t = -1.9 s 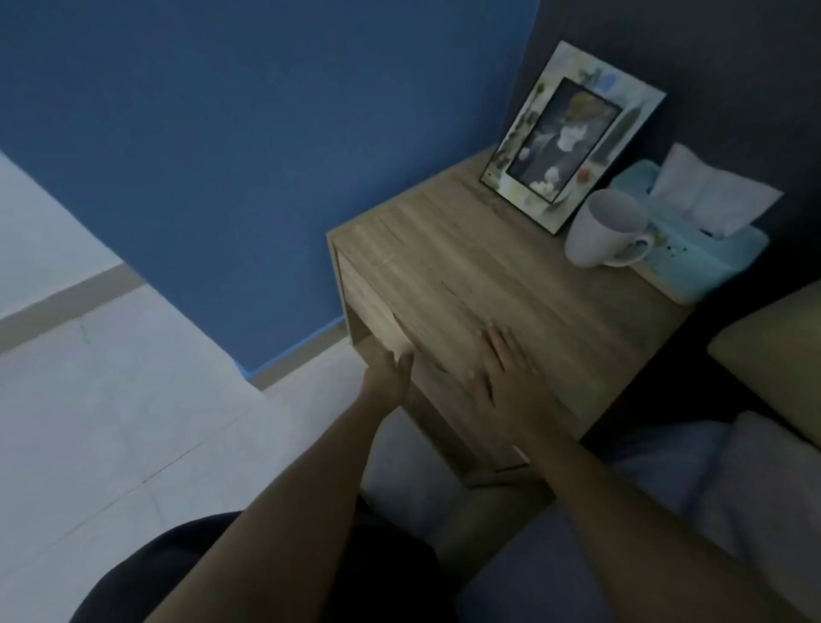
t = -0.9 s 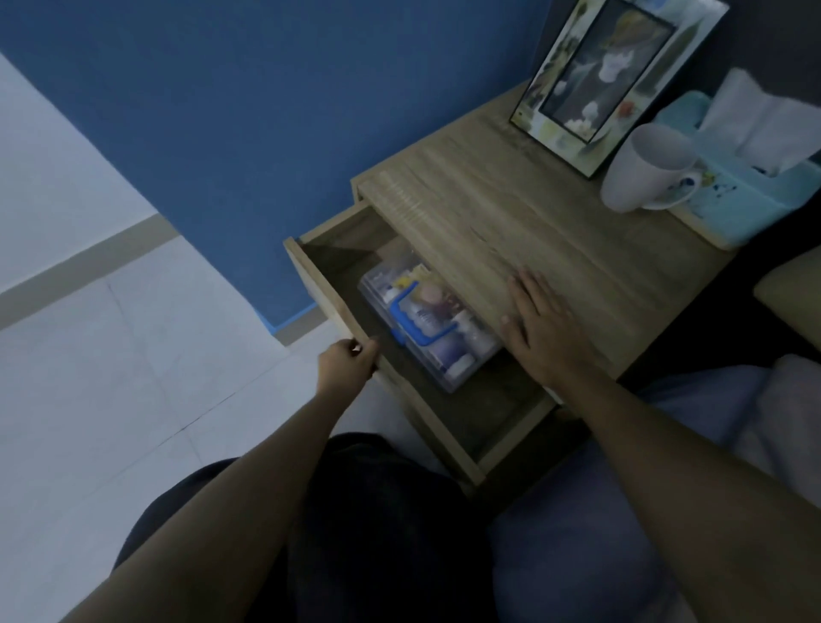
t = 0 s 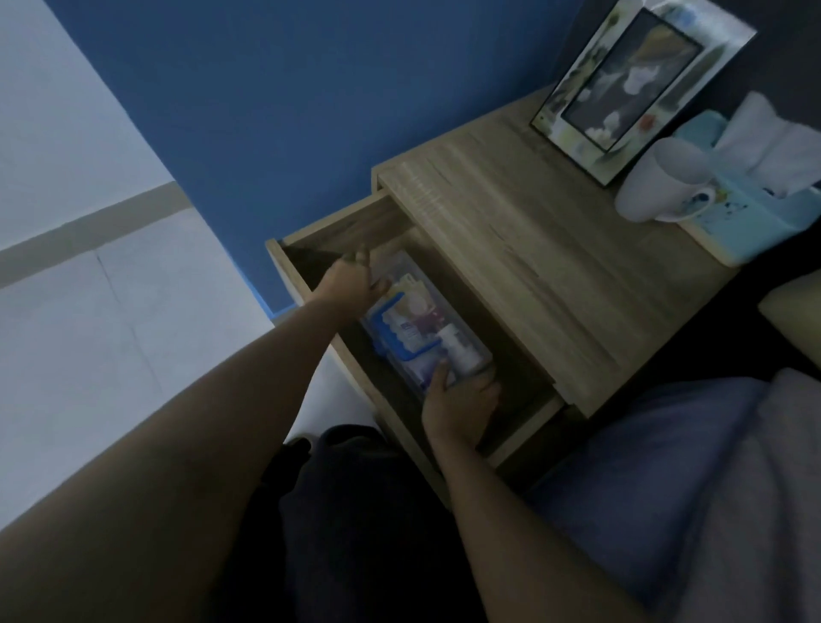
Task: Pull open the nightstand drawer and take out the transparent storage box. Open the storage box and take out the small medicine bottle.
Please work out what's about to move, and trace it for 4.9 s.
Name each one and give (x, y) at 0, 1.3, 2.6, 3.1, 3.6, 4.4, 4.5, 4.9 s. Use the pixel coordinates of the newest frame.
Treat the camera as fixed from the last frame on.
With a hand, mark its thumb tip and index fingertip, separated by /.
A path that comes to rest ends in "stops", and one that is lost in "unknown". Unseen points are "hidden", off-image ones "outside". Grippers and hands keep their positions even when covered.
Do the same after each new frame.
transparent storage box with blue handle: (421, 326) (422, 282) (492, 186) (495, 196) (498, 204) stops
round pink bottle cap: hidden (428, 270) (529, 161) stops
left hand: (388, 276)/(367, 248) (363, 230)/(328, 256) (493, 206)/(490, 236) (488, 239)/(497, 250) (437, 231)/(418, 189) (474, 224)/(472, 179) stops
right hand: (435, 363)/(486, 358) (470, 308)/(526, 299) (564, 177)/(573, 153) (574, 185)/(580, 162) (532, 233)/(570, 176) (621, 93)/(620, 75) (623, 97)/(629, 65) (590, 110)/(616, 67)

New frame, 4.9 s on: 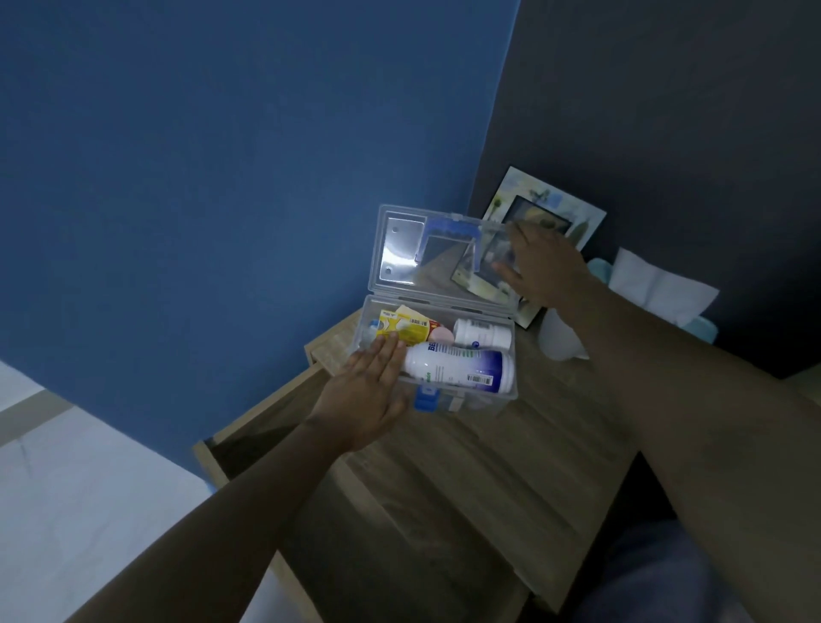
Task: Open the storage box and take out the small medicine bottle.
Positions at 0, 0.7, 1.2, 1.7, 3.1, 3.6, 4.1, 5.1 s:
small clear medicine bottle: hidden hidden hidden hidden (595, 479) (678, 520) (673, 540) (701, 547)
round pink bottle cap: (441, 335) (441, 335) (436, 331) hidden (635, 522) (751, 585) (729, 611) (765, 613)
left hand: (408, 386)/(401, 336) (400, 369)/(401, 326) (426, 346)/(432, 332) (412, 323)/(399, 320) (594, 465)/(569, 447) (684, 510)/(606, 478) (699, 488)/(603, 506) (720, 517)/(651, 471)
right hand: (497, 265)/(513, 225) (467, 353)/(472, 323) (462, 357)/(468, 328) (465, 355)/(470, 328) (574, 500)/(574, 407) (646, 546)/(642, 445) (628, 550)/(646, 463) (651, 557)/(663, 446)

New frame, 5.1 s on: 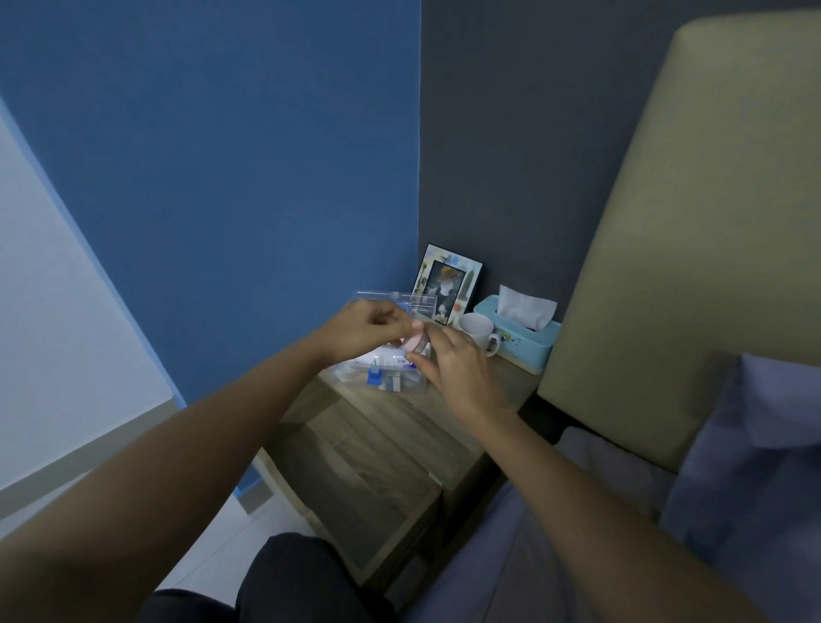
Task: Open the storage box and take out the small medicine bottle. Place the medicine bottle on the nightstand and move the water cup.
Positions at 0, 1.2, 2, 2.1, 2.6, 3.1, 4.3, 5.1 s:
small clear medicine bottle: (419, 344) (428, 355) (448, 417) (442, 417) (447, 422) stops
round pink bottle cap: (413, 339) (388, 350) (421, 413) (420, 413) (427, 417) stops
white mug: (475, 330) (475, 330) (475, 330) (475, 330) (475, 330) (475, 330) (469, 327) (454, 367)
left hand: (416, 328)/(411, 329) (399, 335)/(398, 341) (424, 418)/(418, 394) (424, 417)/(417, 392) (429, 421)/(420, 396) (409, 424)/(405, 397) (418, 414)/(413, 393) (417, 423)/(412, 401)
right hand: (408, 353)/(423, 326) (415, 369)/(428, 344) (440, 423)/(449, 415) (436, 422)/(448, 414) (440, 429)/(457, 418) (463, 415)/(475, 406) (497, 328)/(484, 327) (487, 375)/(476, 374)

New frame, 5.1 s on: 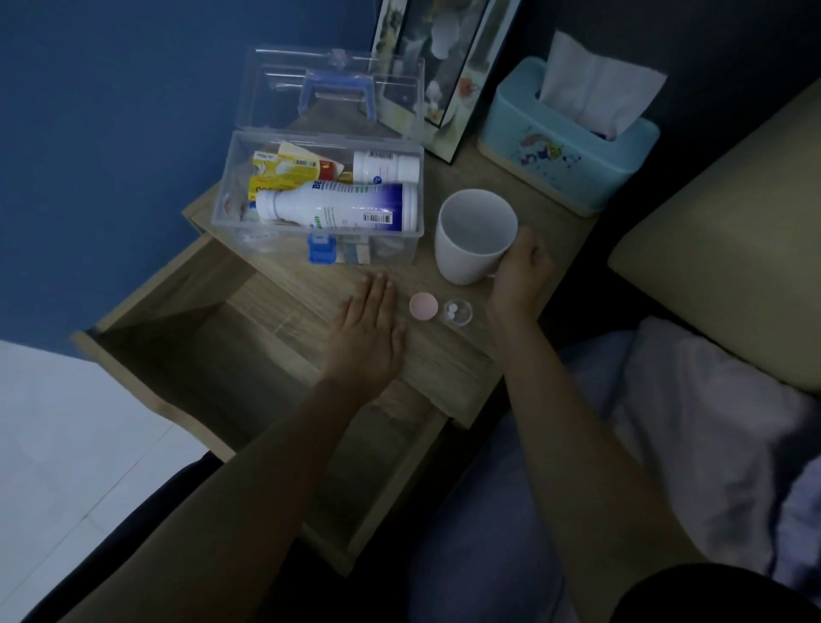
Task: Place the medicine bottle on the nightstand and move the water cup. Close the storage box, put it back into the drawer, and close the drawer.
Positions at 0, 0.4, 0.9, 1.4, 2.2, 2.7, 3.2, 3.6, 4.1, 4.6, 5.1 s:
transparent storage box with blue handle: (322, 197) (322, 197) (322, 197) (315, 205) (273, 176) (272, 177) (270, 179) (268, 177) (257, 177) (251, 178) (246, 175)
white mug: (473, 236) (460, 245) stops
left hand: (400, 320)/(386, 279) (396, 321)/(381, 282) (303, 310)/(284, 280) (201, 191)/(220, 205) (133, 142)/(222, 183) (224, 173)/(246, 192) (268, 268)/(281, 270) (300, 276)/(314, 259) (298, 233)/(312, 254) (309, 259)/(315, 267) (286, 264)/(293, 271)
right hand: (519, 233)/(505, 238) (508, 247)/(487, 254) (594, 162)/(581, 171) (408, 69)/(436, 93) (377, 144)/(395, 131) (329, 185)/(324, 141) (326, 196)/(316, 151) (329, 197)/(319, 155) (316, 227)/(316, 155) stops

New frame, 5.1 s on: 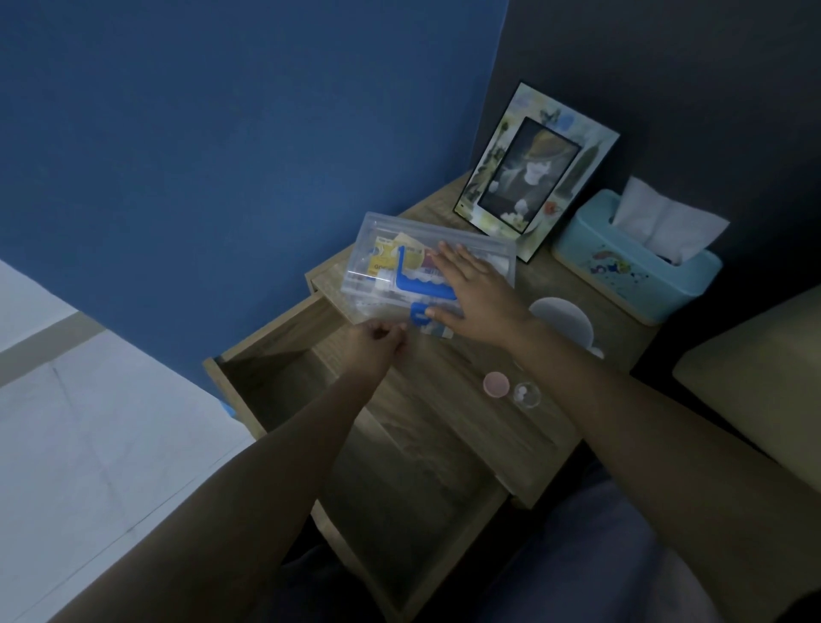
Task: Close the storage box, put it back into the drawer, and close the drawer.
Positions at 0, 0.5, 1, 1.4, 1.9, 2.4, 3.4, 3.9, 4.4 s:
wooden nightstand drawer: (368, 443) (368, 443) (368, 443) (368, 443) (368, 443) (368, 443) (361, 457) (360, 433) (384, 407)
transparent storage box with blue handle: (427, 274) (428, 274) (414, 254) (341, 407) outside (304, 496) (328, 481) (328, 481) hidden
left hand: (394, 328)/(398, 335) (373, 250)/(358, 282) (359, 223)/(348, 249) (281, 254)/(274, 277) (284, 394)/(277, 385) (296, 371)/(289, 365) (244, 397)/(225, 392) (265, 357)/(265, 381) (319, 305)/(334, 324)
right hand: (427, 308)/(436, 248) (463, 250)/(504, 230) (458, 235)/(512, 215) (408, 310)/(483, 259) (384, 505)/(470, 442) (370, 461)/(440, 428) (367, 432)/(405, 395) (381, 412)/(422, 367) (379, 419)/(416, 373)

